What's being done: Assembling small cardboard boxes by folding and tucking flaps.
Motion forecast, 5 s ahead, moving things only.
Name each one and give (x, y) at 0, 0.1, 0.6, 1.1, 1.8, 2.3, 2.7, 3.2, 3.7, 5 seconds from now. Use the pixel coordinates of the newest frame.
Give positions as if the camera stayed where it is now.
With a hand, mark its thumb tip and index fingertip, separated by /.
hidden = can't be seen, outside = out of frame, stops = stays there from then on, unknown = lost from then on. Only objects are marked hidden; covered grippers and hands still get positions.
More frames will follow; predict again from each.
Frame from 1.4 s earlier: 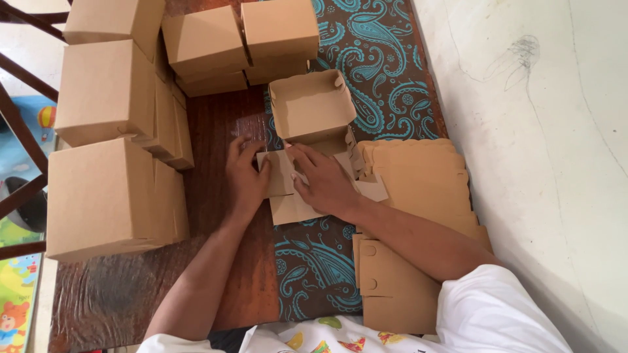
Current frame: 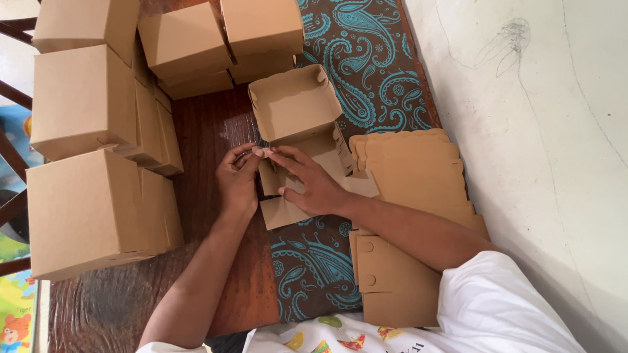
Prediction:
small brown cardboard box with scalloped lid: (302, 139) (302, 139) (303, 140) (302, 140) (301, 140) (299, 140) (303, 138) (299, 141) (296, 138) (297, 123)
left hand: (261, 152)/(253, 143) (260, 153)/(252, 143) (260, 151)/(257, 142) (261, 151)/(256, 147) (264, 150)/(260, 148) (264, 148)/(262, 149) (264, 147)/(263, 150) (267, 147)/(264, 154) (268, 157)/(260, 158) (339, 162)/(327, 148)
right hand: (279, 187)/(268, 151) (280, 188)/(268, 152) (282, 184)/(273, 147) (283, 184)/(273, 150) (283, 185)/(273, 151) (282, 190)/(270, 153) (281, 189)/(269, 152) (279, 193)/(271, 153) (275, 205)/(272, 173) (362, 151)/(356, 137)

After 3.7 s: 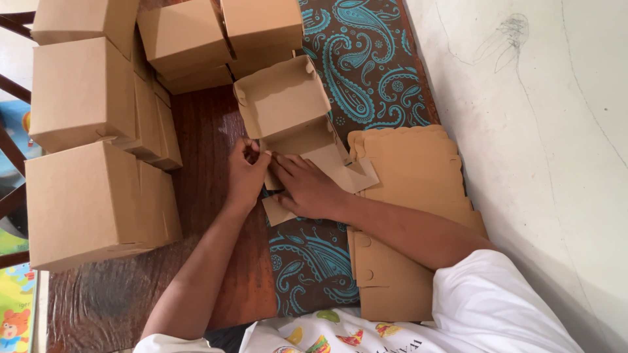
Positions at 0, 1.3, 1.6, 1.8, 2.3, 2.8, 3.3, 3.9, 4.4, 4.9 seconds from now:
small brown cardboard box with scalloped lid: (294, 131) (295, 116) (292, 114) (292, 112) (293, 108) (290, 115) (297, 115) stops
left hand: (266, 151)/(258, 152) (337, 155)/(325, 141) (315, 150)/(318, 147) (308, 149)/(314, 147) (338, 165)/(328, 142) (331, 156)/(329, 145) (334, 156)/(336, 144) stops
right hand: (273, 198)/(270, 166) (360, 145)/(354, 131) (337, 167)/(342, 151) (329, 177)/(325, 156) (335, 138)/(340, 129) (339, 137)/(341, 132) (343, 145)/(342, 136) (345, 148)/(343, 135) (342, 148)/(342, 134) (350, 151)/(344, 143)

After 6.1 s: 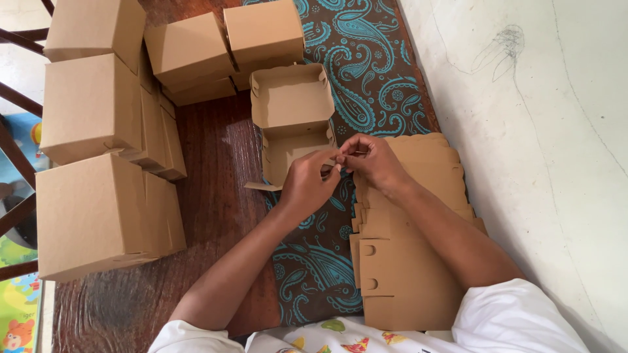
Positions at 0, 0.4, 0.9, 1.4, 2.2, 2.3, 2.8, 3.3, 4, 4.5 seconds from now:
small brown cardboard box with scalloped lid: (295, 127) (303, 126) (297, 132) (315, 147) (322, 128) (321, 129) (322, 133) stops
left hand: (337, 166)/(339, 151) (306, 158)/(301, 150) (274, 179)/(272, 187) (282, 182)/(284, 184) (297, 184)/(297, 179) (296, 185)/(297, 183) (300, 191)/(298, 194) (300, 189)/(298, 191) (291, 185)/(291, 180) (291, 183)/(295, 183)
right hand: (338, 159)/(340, 152) (347, 162)/(348, 143) (350, 157)/(347, 157) (309, 191)/(321, 201) (309, 186)/(316, 191) (307, 187)/(315, 189) (307, 191)/(319, 190) (305, 190)/(308, 181) (306, 187)/(308, 178) (304, 190)/(302, 186)

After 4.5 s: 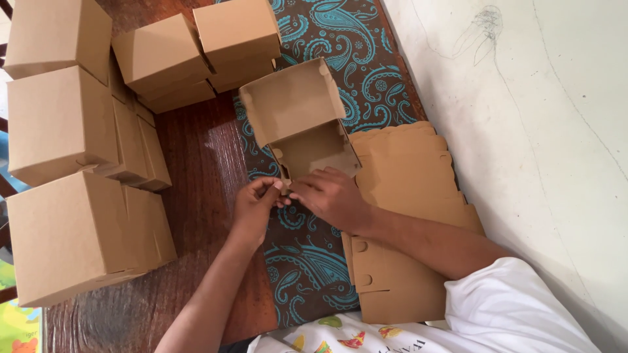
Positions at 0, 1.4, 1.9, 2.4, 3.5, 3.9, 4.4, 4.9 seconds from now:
small brown cardboard box with scalloped lid: (301, 131) (307, 133) (306, 133) (307, 134) (298, 147) (290, 151) (291, 148) (295, 147)
left hand: (279, 184)/(283, 183) (286, 192)/(289, 192) (289, 194)/(290, 191) (291, 193)/(290, 196) (273, 199)/(264, 210) (265, 176)/(258, 177) (240, 157)/(237, 135) (275, 180)/(254, 143)
right hand: (291, 192)/(289, 187) (303, 197)/(300, 186) (301, 198)/(300, 191) (298, 197)/(300, 197) (337, 123)/(328, 104) (328, 139)/(326, 108) (328, 134)/(323, 107) (334, 134)/(322, 126)

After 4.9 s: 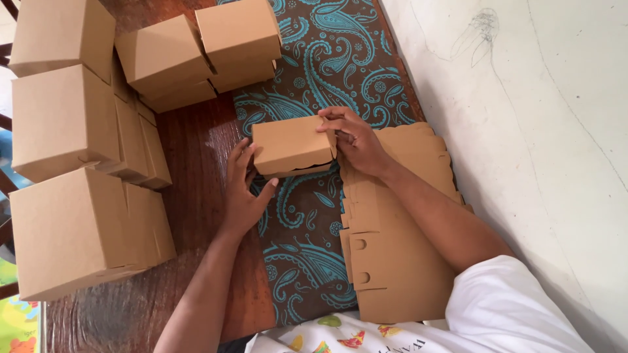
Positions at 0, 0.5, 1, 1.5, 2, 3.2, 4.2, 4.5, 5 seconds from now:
small brown cardboard box with scalloped lid: (293, 147) (291, 148) (296, 148) (296, 149) (292, 152) (285, 142) stops
left hand: (274, 180)/(253, 144) (267, 174)/(252, 143) (275, 182)/(262, 155) (279, 182)/(261, 153) (280, 181)/(261, 149) (273, 178)/(256, 147) stops
right hand: (332, 135)/(320, 127) (332, 139)/(319, 125) (335, 139)/(319, 134) (343, 166)/(319, 138) (326, 170)/(313, 140) (329, 150)/(318, 132) (326, 152)/(312, 140) stops

